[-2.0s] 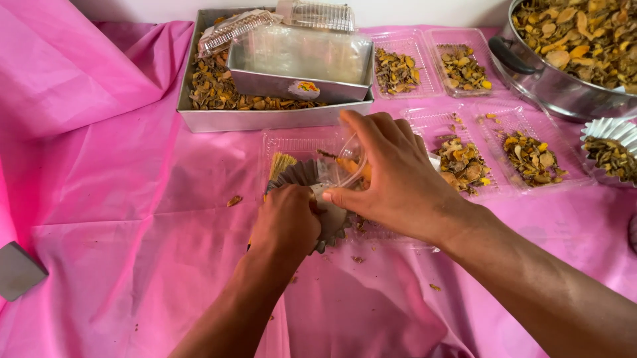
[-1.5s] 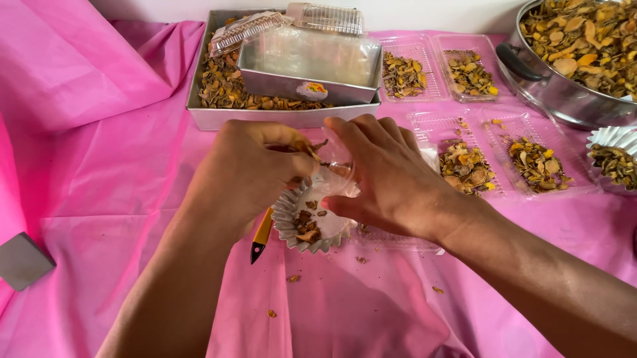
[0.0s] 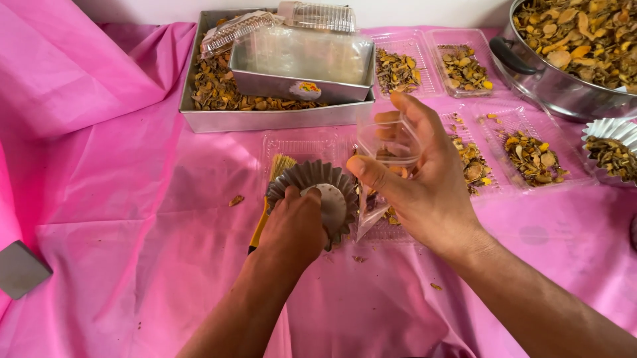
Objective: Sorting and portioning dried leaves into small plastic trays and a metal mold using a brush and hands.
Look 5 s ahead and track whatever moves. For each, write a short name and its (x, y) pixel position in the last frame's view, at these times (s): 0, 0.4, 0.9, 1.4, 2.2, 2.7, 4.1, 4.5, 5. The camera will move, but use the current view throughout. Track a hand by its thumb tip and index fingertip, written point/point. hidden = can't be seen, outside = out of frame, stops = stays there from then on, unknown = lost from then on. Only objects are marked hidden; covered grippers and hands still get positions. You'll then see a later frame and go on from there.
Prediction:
clear plastic zip bag: (383, 164) (375, 173) (369, 179) (375, 172) (342, 175) (346, 176) (368, 172) (366, 174) (370, 168)
left hand: (309, 227)/(315, 214) (299, 237)/(315, 224) (301, 234)/(305, 238) (297, 237)/(302, 234) (310, 170)/(314, 171) (319, 150)/(334, 151) (316, 226)/(326, 213) (315, 222)/(325, 220) (331, 228)/(337, 210)
right hand: (357, 160)/(394, 97) (345, 169)/(382, 104) (337, 174)/(370, 107) (342, 170)/(376, 104) (312, 210)/(327, 135) (319, 206)/(345, 123) (341, 196)/(366, 123) (340, 195)/(363, 124) (343, 190)/(369, 120)

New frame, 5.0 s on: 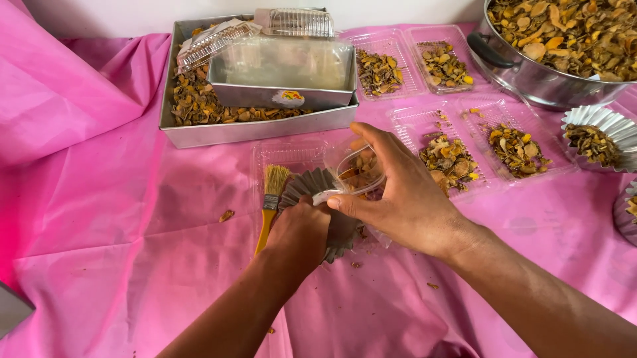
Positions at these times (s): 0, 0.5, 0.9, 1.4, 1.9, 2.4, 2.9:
clear plastic zip bag: (358, 175) (364, 173) (361, 172) (396, 149) (372, 196) (369, 223) (359, 242)
left hand: (324, 235)/(329, 216) (313, 222)/(327, 215) (340, 144)/(345, 133) (397, 141)/(382, 145) (333, 110)/(327, 116) (352, 149)/(342, 139) (353, 176)/(346, 167)
right hand: (333, 200)/(353, 126) (342, 197)/(359, 121) (332, 197)/(358, 107) (366, 139)/(432, 50) (376, 110)/(376, 122) (377, 150)/(370, 151) (363, 175)/(341, 170)

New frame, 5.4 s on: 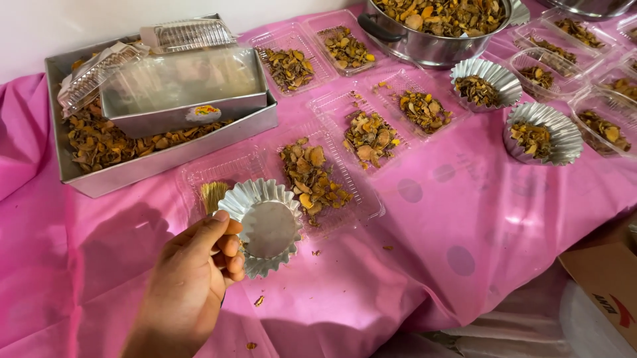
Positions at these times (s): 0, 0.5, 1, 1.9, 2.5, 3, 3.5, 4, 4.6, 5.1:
fluted metal mold: (261, 227) (259, 228) (254, 226) (258, 217) (260, 180) (223, 155) (205, 161) (208, 171) (208, 166) (234, 168)
yellow-handled brush: (215, 204) (215, 204) (215, 204) (215, 204) (198, 224) (154, 211) (172, 177) (203, 209) (186, 185) (240, 214)
left hand: (223, 215)/(234, 229) (211, 219)/(223, 233) (200, 233)/(213, 256) (227, 271)/(207, 258) (217, 252)/(202, 256) (192, 249)/(223, 257) (197, 222)/(214, 213) (228, 241)/(243, 228) (222, 221)/(225, 209) (253, 240)/(265, 233)

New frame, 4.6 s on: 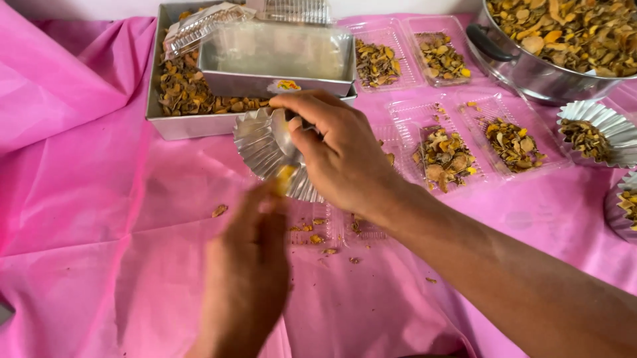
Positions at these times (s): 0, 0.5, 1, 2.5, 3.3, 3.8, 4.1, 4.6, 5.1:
fluted metal mold: (281, 151) (304, 160) (300, 178) (294, 205) (287, 209) (275, 200) (323, 271) (361, 295) (359, 303)
yellow-handled brush: (285, 177) (325, 219) (262, 204) (266, 219) (232, 191) (199, 191) (246, 242) (308, 282) (264, 252)
clear clamshell tray with dried slices: (336, 191) (336, 191) (336, 191) (336, 191) (336, 191) (304, 191) (297, 194) stops
left hand: (278, 211)/(282, 198) (302, 239)/(314, 234) (253, 236)/(258, 225) (253, 239)/(260, 243) (248, 224)/(230, 250) (237, 230)/(232, 252) (276, 284)/(271, 298) (321, 313)/(314, 320) (281, 281)/(277, 303)
right hand: (296, 128)/(274, 107) (322, 128)/(302, 113) (323, 141)/(320, 153) (325, 186)/(335, 152) (417, 207)/(417, 192) (399, 206)/(399, 187) (388, 229)/(394, 225) (399, 227)/(400, 215) (388, 245)/(384, 244)

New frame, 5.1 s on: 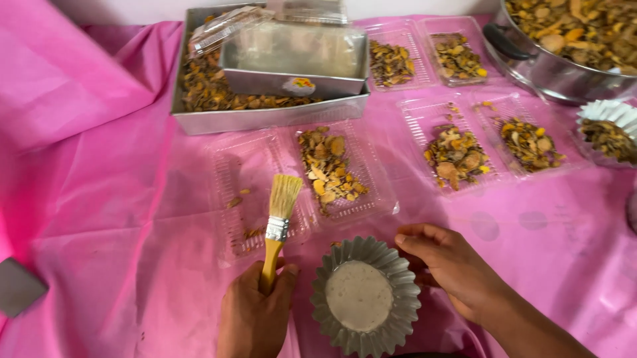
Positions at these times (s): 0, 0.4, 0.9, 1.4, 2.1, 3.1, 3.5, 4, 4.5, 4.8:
yellow-handled brush: (276, 237) (292, 223) (281, 214) (250, 160) (290, 181) (289, 181) (300, 170) (287, 159) (282, 153) (296, 151)
clear clamshell tray with dried slices: (299, 189) (299, 189) (299, 189) (309, 173) stops
large orange-brown dried slice: hidden hidden hidden hidden (362, 156) (364, 166) (361, 146) (360, 143) (363, 138) (369, 143)
left hand: (291, 267)/(287, 288) (291, 258)/(271, 278) (285, 234)/(286, 271) (248, 213)/(281, 193) (328, 201)/(313, 200) (283, 170)/(308, 176) (274, 158)/(295, 166) (246, 154)/(265, 162) (248, 150)/(267, 156) (261, 144)/(278, 154)
right hand: (398, 238)/(394, 237) (397, 223)/(398, 221) (411, 196)/(406, 186) (364, 149)/(344, 138) (364, 160)/(364, 160) (372, 168)/(361, 156) (368, 152)/(360, 138) (357, 156)/(352, 134) (362, 150)/(363, 133) (372, 147)/(367, 127)

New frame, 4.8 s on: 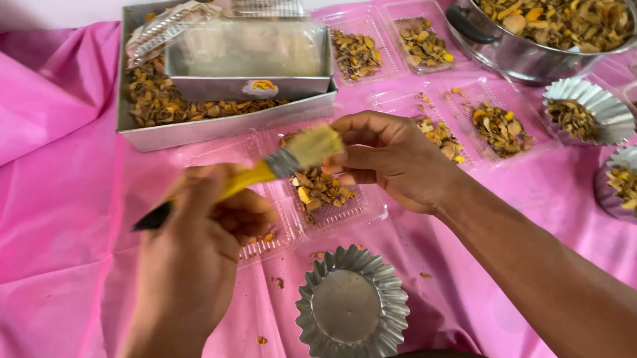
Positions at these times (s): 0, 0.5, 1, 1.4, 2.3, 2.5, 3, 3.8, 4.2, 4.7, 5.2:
fluted metal mold: (352, 302) (352, 302) (352, 302) (352, 302) (352, 302) (352, 302) (352, 302) (352, 302) (352, 302) (352, 302) (347, 280)
yellow-handled brush: (254, 174) (269, 179) (263, 183) (241, 196) (250, 179) (239, 173) (241, 185) (228, 179) (206, 180) (221, 206) (205, 222)
large orange-brown dried slice: (336, 151) (335, 139) (330, 142) (326, 150) (322, 131) (330, 136) (315, 128) (322, 125) (321, 177) (337, 303) (337, 303)
left hand: (210, 172)/(233, 179) (243, 172)/(264, 188) (234, 170)/(252, 193) (208, 187)/(230, 201) (216, 174)/(241, 181) (211, 170)/(237, 183) (215, 167)/(233, 186) (198, 154)/(224, 176) (181, 165)/(196, 185) (203, 197)/(217, 218) (183, 218)/(197, 239)
right hand: (339, 156)/(332, 134) (345, 147)/(336, 130) (340, 151)/(331, 132) (335, 156)/(326, 135) (334, 145)/(324, 113) (344, 145)/(330, 124) (342, 137)/(329, 119) (348, 136)/(333, 114) (344, 201)/(326, 186) (379, 274)/(372, 239) (383, 250)/(380, 260)

